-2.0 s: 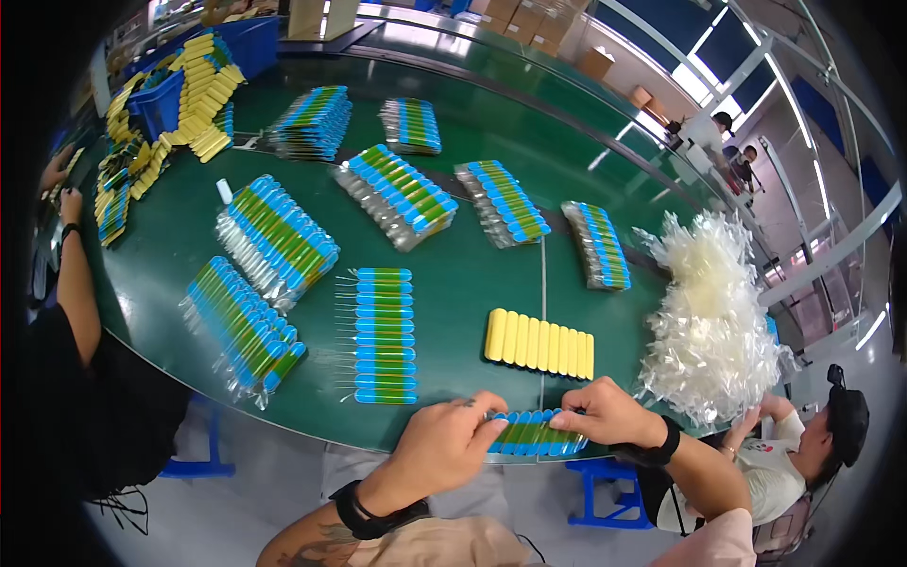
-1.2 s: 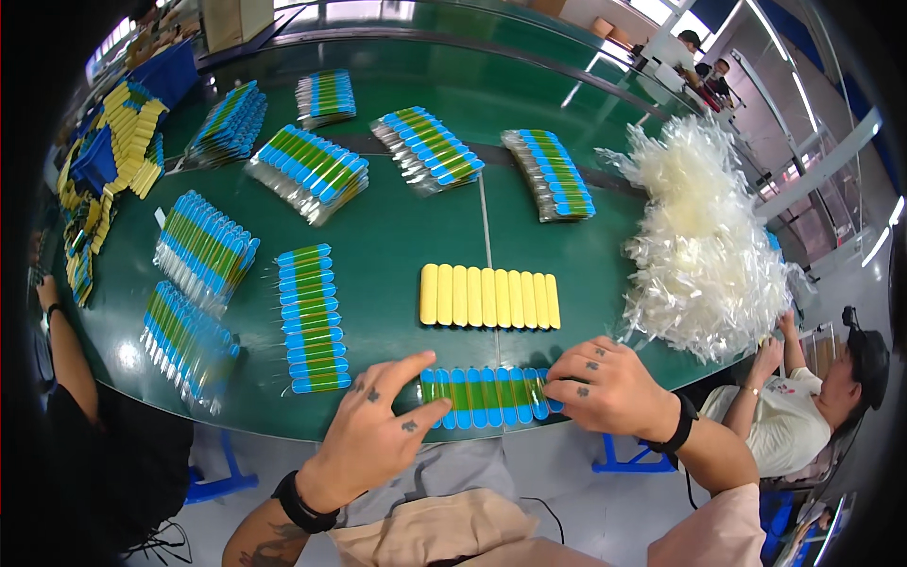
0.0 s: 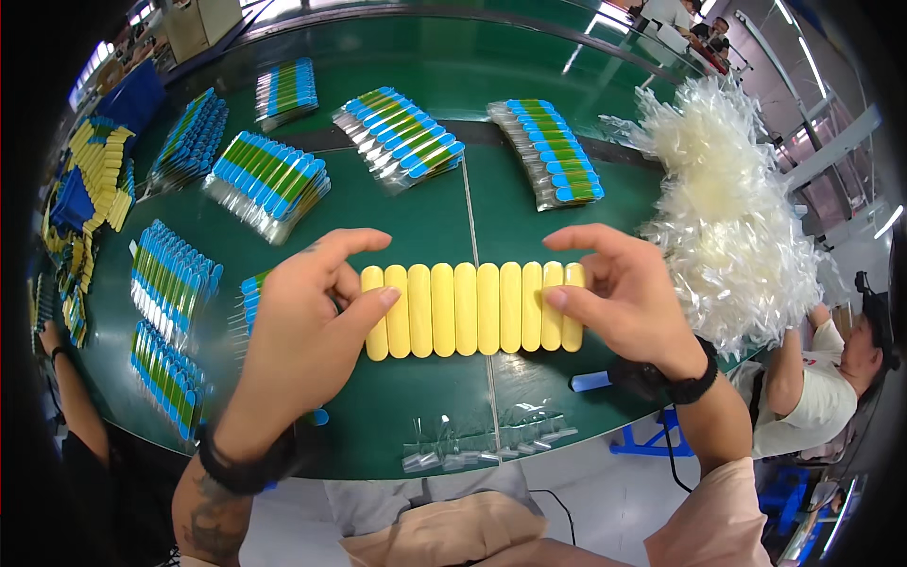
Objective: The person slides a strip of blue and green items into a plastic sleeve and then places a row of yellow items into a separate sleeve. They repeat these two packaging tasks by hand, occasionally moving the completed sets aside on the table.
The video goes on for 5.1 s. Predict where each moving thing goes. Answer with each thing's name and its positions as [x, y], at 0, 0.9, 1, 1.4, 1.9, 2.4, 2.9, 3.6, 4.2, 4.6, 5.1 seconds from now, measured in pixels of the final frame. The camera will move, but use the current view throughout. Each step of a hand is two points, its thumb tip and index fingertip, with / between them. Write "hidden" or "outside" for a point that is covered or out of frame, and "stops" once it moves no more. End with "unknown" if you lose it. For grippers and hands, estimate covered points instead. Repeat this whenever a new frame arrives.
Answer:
blue, green and yellow strip: [255, 298] [255, 298] [255, 298] [255, 298] [255, 298] [259, 363] [404, 459] [515, 551] [483, 461] [493, 463] [493, 463]
clear plastic sleeve: [485, 435] [455, 438] [449, 441] [806, 387] [754, 255] hidden hidden hidden hidden hidden hidden
clear plastic sleeve: [244, 309] [244, 309] [244, 309] [244, 309] [244, 309] [244, 369] [383, 461] [515, 549] [483, 445] [489, 451] [489, 451]
left hand: [381, 297]/[381, 255] [368, 417]/[395, 401] [369, 415]/[395, 397] [414, 429]/[426, 409] [465, 464]/[451, 450] [355, 453]/[315, 415] [448, 534]/[442, 524] [451, 560]/[465, 546] [404, 494]/[411, 459] [414, 510]/[396, 467] [353, 435]/[364, 409]
right hand: [548, 295]/[549, 253] [425, 462]/[425, 424] [428, 451]/[434, 425] [850, 344]/[836, 351] [750, 250]/[753, 251] [691, 378]/[707, 334] [467, 497]/[449, 486] [602, 532]/[593, 527] [579, 466]/[549, 453] [597, 394]/[602, 381] [451, 436]/[457, 425]

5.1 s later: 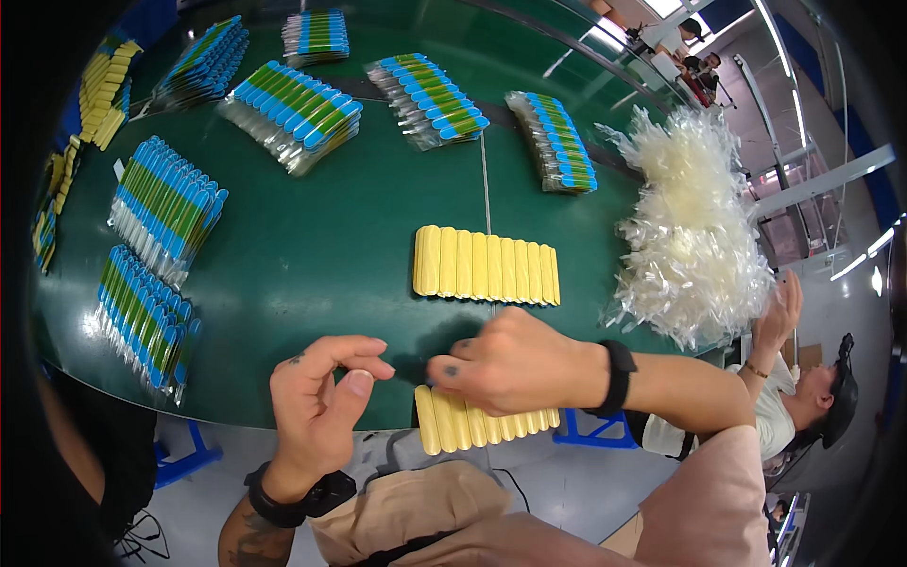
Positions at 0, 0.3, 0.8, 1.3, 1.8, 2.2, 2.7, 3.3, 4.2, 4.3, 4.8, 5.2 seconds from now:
blue, green and yellow strip: [486, 420] [486, 420] [494, 396] [484, 369] [482, 360] [482, 362] [479, 369] [482, 365] [482, 358] [481, 360] [486, 371] [489, 363]
clear plastic sleeve: [483, 411] [483, 411] [493, 380] [472, 395] [474, 388] [473, 392] [473, 396] [476, 390] [482, 383] [481, 384] [487, 394] [491, 387]
left hand: [365, 373]/[377, 347] [364, 384]/[371, 351] [436, 410]/[438, 376] [431, 366]/[420, 369] [432, 366]/[417, 372] [419, 366]/[405, 374] [416, 367]/[402, 372] [422, 371]/[407, 376] [417, 369]/[405, 375] [415, 368]/[403, 374] [421, 376]/[406, 379] [412, 368]/[399, 376]
right hand: [452, 384]/[461, 371] [487, 379]/[485, 370] [579, 331]/[594, 320] [442, 377]/[443, 358] [448, 382]/[464, 357] [470, 387]/[474, 359] [473, 390]/[476, 366] [497, 385]/[500, 359] [512, 373]/[511, 351] [515, 373]/[510, 352] [516, 387]/[520, 364] [526, 371]/[536, 352]

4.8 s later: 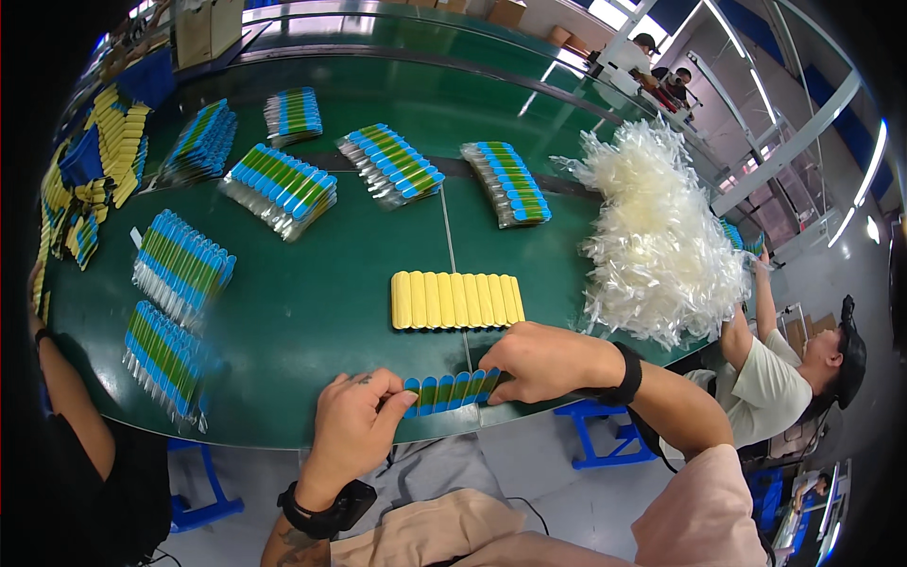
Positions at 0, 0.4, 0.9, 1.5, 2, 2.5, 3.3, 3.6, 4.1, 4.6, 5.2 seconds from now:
blue, green and yellow strip: [468, 388] [469, 380] [466, 389] [472, 393] [470, 392] [479, 465] [464, 294] [461, 297] stops
clear plastic sleeve: [468, 405] [471, 398] [468, 400] [475, 393] [474, 393] [478, 404] [478, 404] [478, 404] [449, 404] [441, 415] [436, 414]
left hand: [411, 396]/[399, 401] [402, 391]/[392, 398] [407, 395]/[395, 401] [409, 402]/[408, 372] [405, 418]/[419, 402] [416, 502]/[427, 489] [401, 280]/[397, 261] [413, 332]/[396, 253] [378, 392]/[368, 319] [364, 389]/[368, 366] [371, 391]/[367, 366]
right hand: [498, 401]/[501, 381] [506, 386]/[513, 368] [503, 401]/[510, 387] [472, 376]/[493, 368] [539, 403]/[530, 392] [549, 465]/[544, 459] [510, 290]/[506, 270] [504, 323]/[509, 263] [457, 427]/[428, 359] [433, 421]/[413, 398] [417, 414]/[425, 385]

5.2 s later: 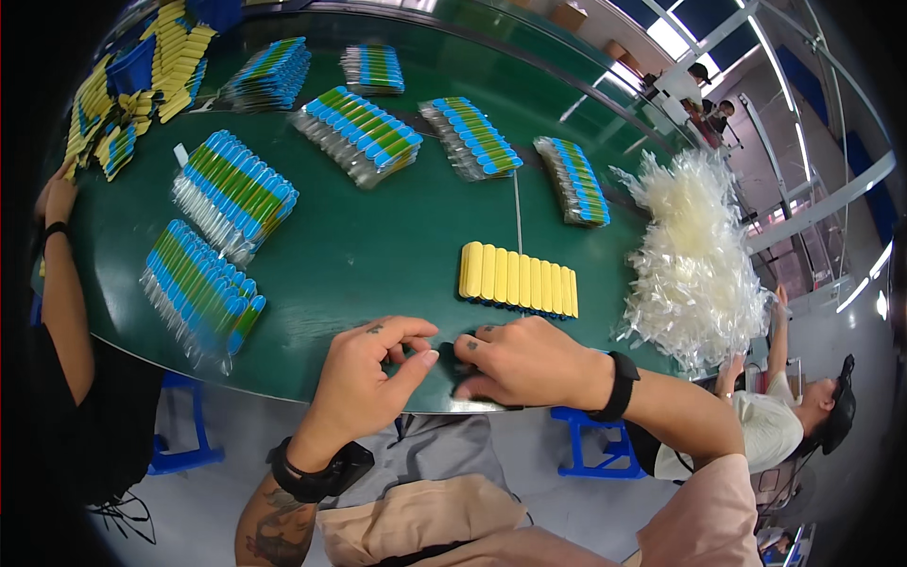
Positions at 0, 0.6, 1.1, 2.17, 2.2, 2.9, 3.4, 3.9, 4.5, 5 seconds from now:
blue, green and yellow strip: hidden hidden hidden hidden hidden [193, 294] [195, 311] [405, 475] [520, 489] [535, 418]
short blue, green and yellow strip: hidden hidden hidden [216, 311] [217, 311] [198, 329] hidden hidden hidden hidden
clear plastic sleeve: [489, 388] [653, 364] [750, 273] hidden hidden hidden hidden hidden hidden hidden
clear plastic sleeve: hidden hidden hidden hidden hidden [179, 303] [183, 325] [382, 473] [519, 484] [531, 407]
left hand: [431, 355]/[430, 329] [441, 367]/[440, 338] [423, 373]/[424, 343] [228, 344]/[208, 310] [225, 344]/[206, 312] [194, 343]/[191, 337] unknown
right hand: [466, 386]/[477, 359] [712, 332]/[702, 344] [754, 271]/[759, 277] [310, 404]/[269, 328] [301, 399]/[259, 324] [271, 397]/[230, 308] [265, 407]/[231, 323] [394, 552]/[374, 494] [573, 495]/[554, 490] [595, 417]/[583, 410]

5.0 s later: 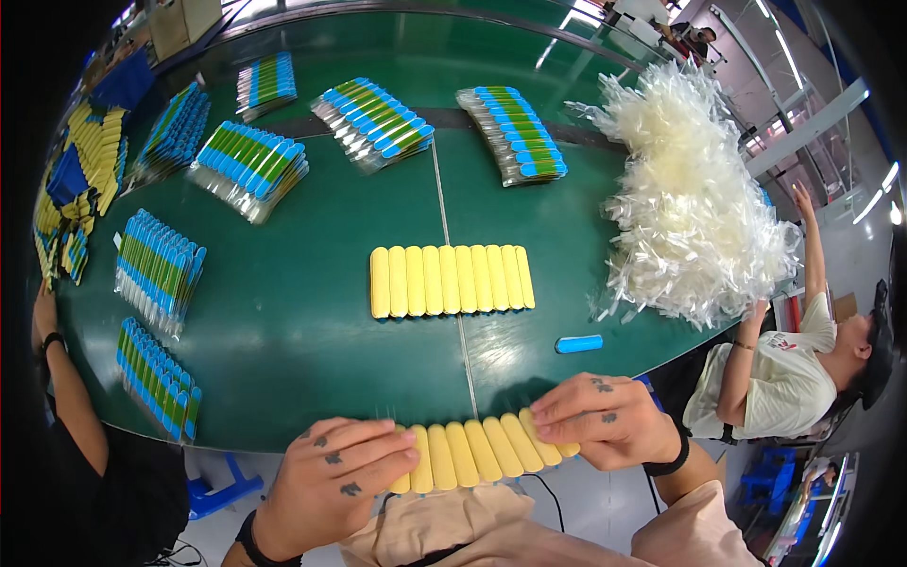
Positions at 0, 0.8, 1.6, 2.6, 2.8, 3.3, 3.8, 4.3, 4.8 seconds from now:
blue, green and yellow strip: [479, 451] [472, 426] [472, 426] [460, 386] [460, 389] [467, 382] [463, 389] stops
small blue stick tool: [578, 343] [560, 357] [495, 386] hidden hidden hidden hidden hidden hidden
clear plastic sleeve: [475, 437] [470, 410] [470, 410] [458, 408] [456, 412] [466, 405] [465, 408] [470, 407] [473, 403]
left hand: [383, 469]/[412, 458] [365, 442]/[370, 431] [346, 391]/[347, 371] [406, 386]/[400, 388] [405, 389]/[399, 393] unknown
right hand: [570, 430]/[544, 433] [568, 364]/[571, 352] [508, 390]/[525, 380] [414, 400]/[425, 379] [418, 403]/[428, 386] [435, 408]/[459, 384] [457, 410]/[479, 377] [480, 405]/[516, 368] [522, 403]/[526, 366]

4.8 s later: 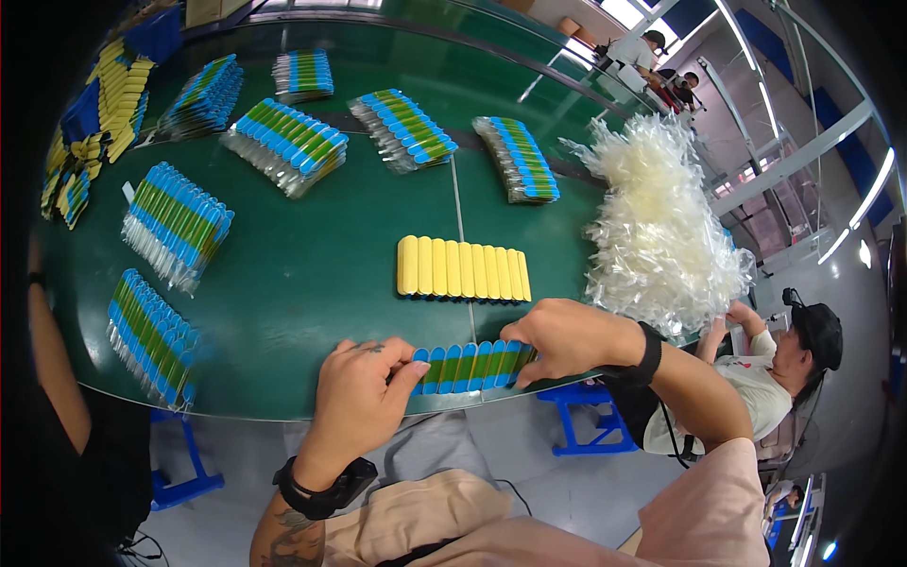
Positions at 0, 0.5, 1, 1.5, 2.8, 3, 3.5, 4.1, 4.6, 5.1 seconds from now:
blue, green and yellow strip: [476, 366] [472, 364] [471, 367] [474, 370] [461, 271] stops
clear plastic sleeve: [473, 384] [469, 382] [467, 376] [471, 377] [467, 378] [467, 378] [438, 386] [441, 383] [531, 367] [800, 242]
left hand: [420, 366]/[410, 369] [416, 365]/[407, 368] [411, 350]/[405, 325] [407, 399]/[418, 362] [404, 249]/[389, 229] [398, 267]/[386, 238] [358, 347]/[362, 318] [367, 354]/[372, 339] [390, 363]/[390, 345] [378, 380]/[376, 357]
right hand: [517, 384]/[520, 353] [527, 372]/[532, 353] [487, 337]/[500, 337] [515, 398]/[506, 353] [510, 266]/[510, 242] [525, 263]/[531, 240] [437, 418]/[413, 361] [419, 379]/[422, 364] [564, 345]/[566, 357] [807, 235]/[800, 249]

